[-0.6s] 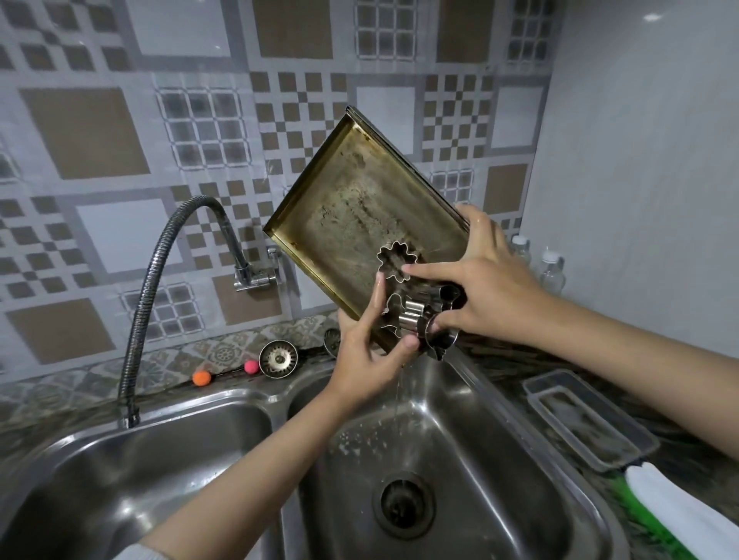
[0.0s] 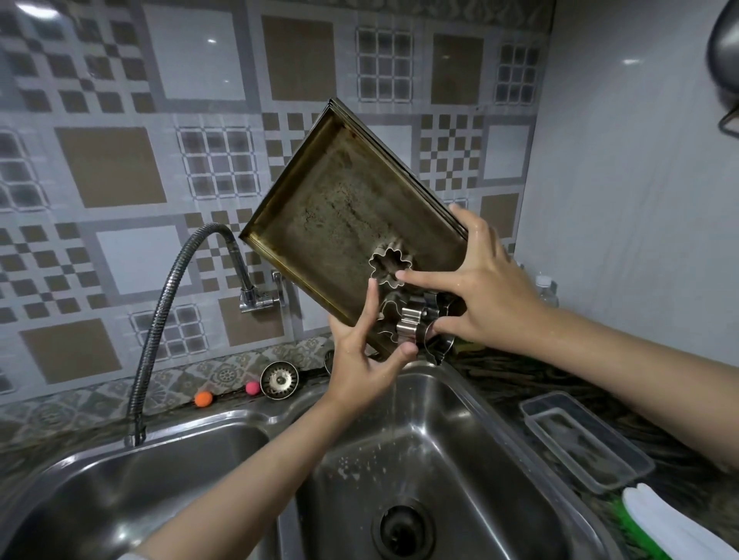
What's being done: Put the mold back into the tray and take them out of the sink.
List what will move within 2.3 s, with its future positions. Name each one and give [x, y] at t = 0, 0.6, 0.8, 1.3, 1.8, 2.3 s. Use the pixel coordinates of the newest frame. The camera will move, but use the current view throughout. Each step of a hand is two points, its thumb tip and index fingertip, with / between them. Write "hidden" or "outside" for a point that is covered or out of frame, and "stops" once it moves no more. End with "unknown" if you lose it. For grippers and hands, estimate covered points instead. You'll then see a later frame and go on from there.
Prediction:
stack of metal baking trays: [356, 222] [357, 254] [367, 340] outside outside outside
bunch of metal cookie cutter molds: [408, 307] [410, 333] [407, 405] outside outside outside
left hand: [416, 338]/[372, 274] [420, 366]/[370, 295] [414, 435]/[375, 368] outside outside outside
right hand: [427, 328]/[399, 270] [425, 355]/[397, 291] [423, 437]/[397, 367] outside outside outside

